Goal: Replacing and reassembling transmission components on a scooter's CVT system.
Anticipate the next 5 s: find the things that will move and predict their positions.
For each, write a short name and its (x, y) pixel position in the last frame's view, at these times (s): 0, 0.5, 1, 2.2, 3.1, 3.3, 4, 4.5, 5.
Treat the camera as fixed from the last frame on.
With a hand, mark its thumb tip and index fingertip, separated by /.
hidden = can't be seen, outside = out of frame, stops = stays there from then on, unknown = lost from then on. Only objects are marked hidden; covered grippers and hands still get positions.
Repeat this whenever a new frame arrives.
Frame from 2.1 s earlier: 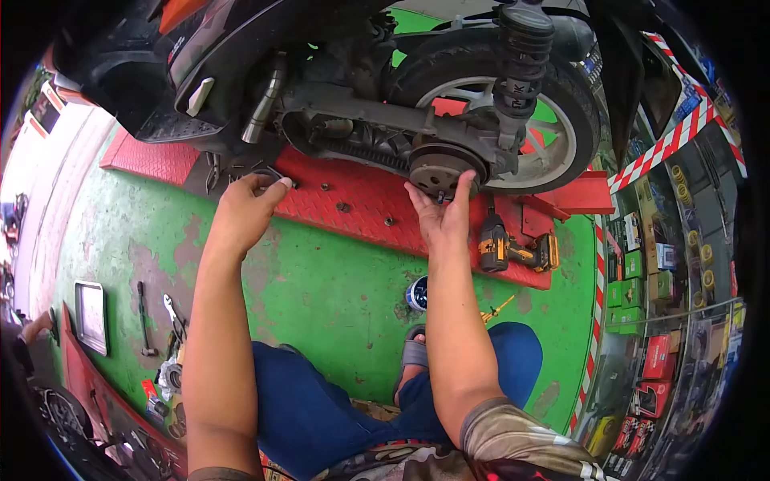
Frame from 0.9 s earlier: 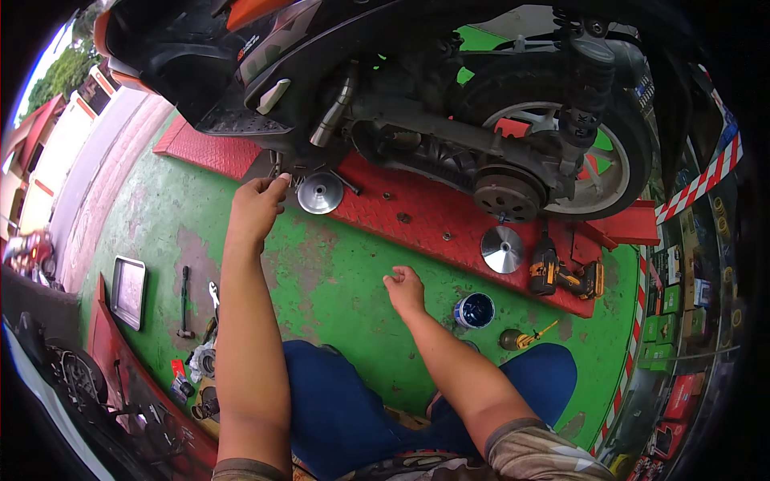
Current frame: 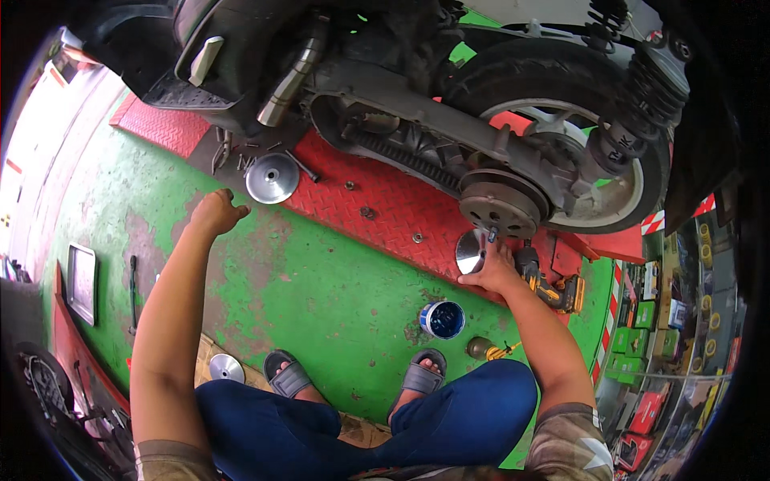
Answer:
finned aluminium drive pulley face: (473, 253) (421, 294) (359, 185) (335, 154) (336, 153) (339, 152) (349, 141) stops
left hand: (247, 210)/(228, 198) (301, 230)/(301, 199) (325, 176)/(330, 177) (309, 124)/(334, 142) (307, 123)/(332, 144) (309, 119)/(333, 141) (317, 107)/(351, 134) (317, 104)/(357, 128) (317, 109)/(357, 128)
right hand: (464, 280)/(489, 232) (423, 324)/(439, 254) (377, 174)/(360, 164) (447, 137)/(433, 148) (473, 151)/(422, 149) (459, 146)/(423, 152) (461, 139)/(420, 129) (448, 137)/(421, 133) (434, 132)/(427, 135)

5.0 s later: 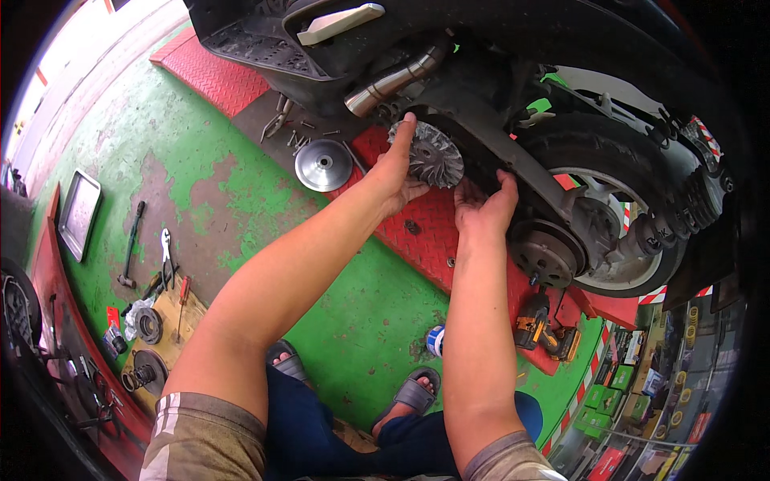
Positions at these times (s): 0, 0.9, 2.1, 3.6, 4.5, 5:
left hand: (409, 114)/(430, 143) (434, 130)/(434, 150) (437, 130)/(435, 146) (455, 171)/(400, 118) stops

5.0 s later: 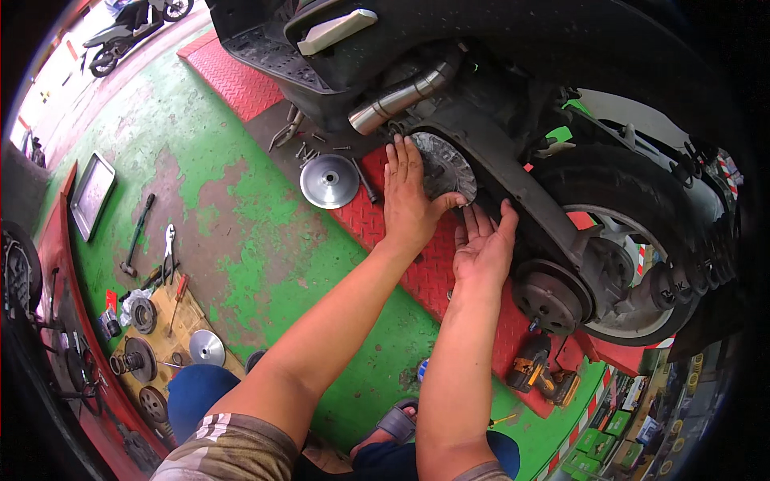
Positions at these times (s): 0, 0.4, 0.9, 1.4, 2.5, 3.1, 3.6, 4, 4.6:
left hand: (461, 200)/(408, 139) (462, 200)/(409, 138) (462, 202)/(411, 137) (465, 203)/(418, 134) (461, 202)/(422, 134) (379, 210)/(386, 196) (343, 209)/(340, 206) (339, 198)/(337, 197) (409, 179)/(411, 195)
right hand: (513, 200)/(490, 204) (518, 201)/(492, 204) (532, 216)/(501, 200) (524, 207)/(496, 204) (422, 250)/(436, 246) (417, 251)/(424, 238) (433, 260)/(440, 247) (418, 262)/(426, 247) (429, 206)/(430, 194)

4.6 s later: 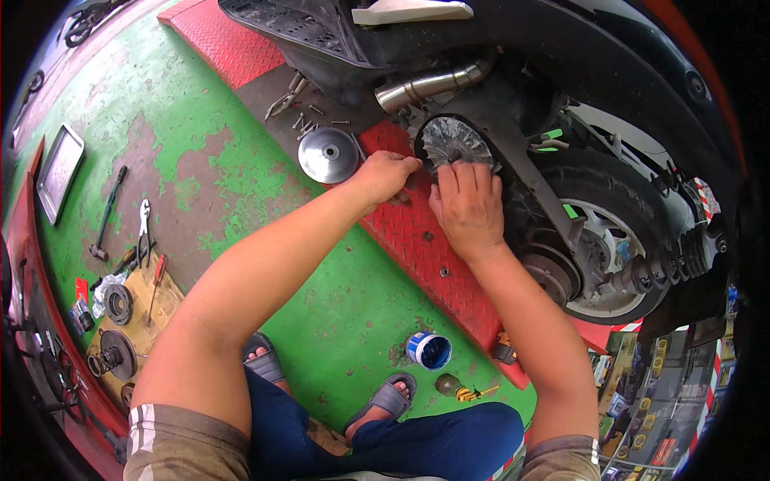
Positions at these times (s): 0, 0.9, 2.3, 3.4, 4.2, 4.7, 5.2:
dark flange nut: (427, 237) (427, 237) (454, 192) hidden hidden hidden hidden
left hand: (419, 159)/(417, 175) (454, 148)/(456, 164) (453, 147)/(452, 160) (455, 152)/(445, 164) (455, 147)/(449, 161) (457, 161)/(458, 166) (443, 146)/(440, 156)
right hand: (442, 187)/(446, 176) (469, 165)/(467, 157) (454, 198)/(450, 195) (458, 164)/(449, 159) (460, 159)/(452, 154) (467, 164)/(455, 153) (422, 198)/(422, 197)

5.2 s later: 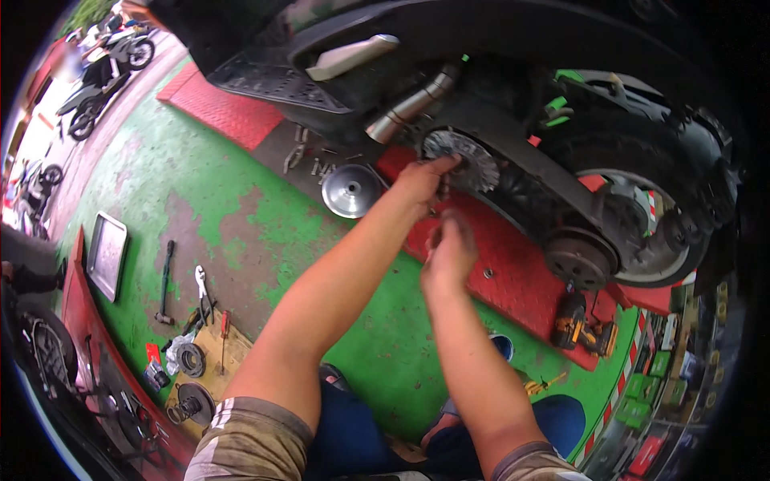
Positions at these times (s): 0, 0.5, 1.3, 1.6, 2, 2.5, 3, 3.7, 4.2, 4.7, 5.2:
steel hex nut: (431, 213) (431, 213) (433, 212) (449, 203) (456, 176) stops
right hand: (442, 211)/(442, 209) (425, 282)/(433, 271) (423, 212)/(434, 202) (450, 205)/(446, 192) (456, 181)/(455, 175) (454, 175)/(449, 168) (455, 172)/(454, 167) (456, 173)/(447, 166) stops

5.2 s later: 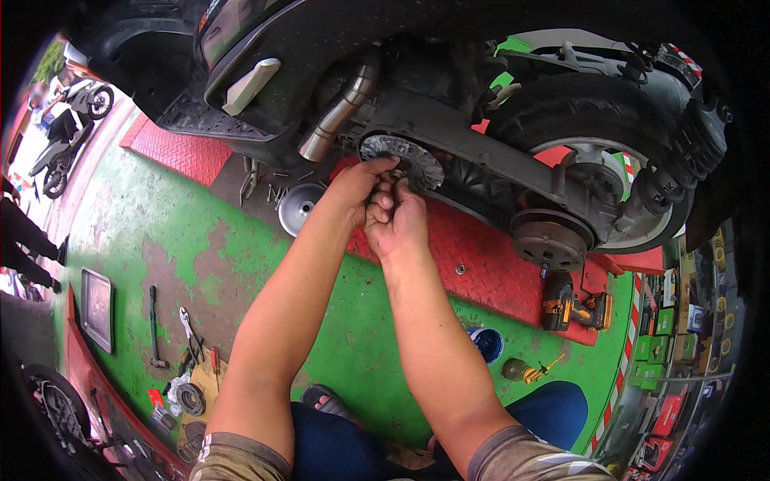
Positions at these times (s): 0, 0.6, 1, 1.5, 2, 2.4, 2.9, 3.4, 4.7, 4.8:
left hand: (390, 154)/(379, 178) (390, 157)/(384, 175) (393, 160)/(393, 174) (390, 159)/(394, 172) (393, 158)/(397, 167) (395, 157)/(399, 170) (404, 157)/(409, 172) (400, 154)/(405, 168) stops
right hand: (402, 175)/(388, 175) (391, 190)/(385, 184) (394, 195)/(385, 186) (399, 191)/(387, 180) (401, 197)/(389, 185) (403, 193)/(388, 179) (418, 186)/(397, 175) (418, 183)/(395, 171) (417, 186)/(396, 173) (409, 183)/(388, 172)

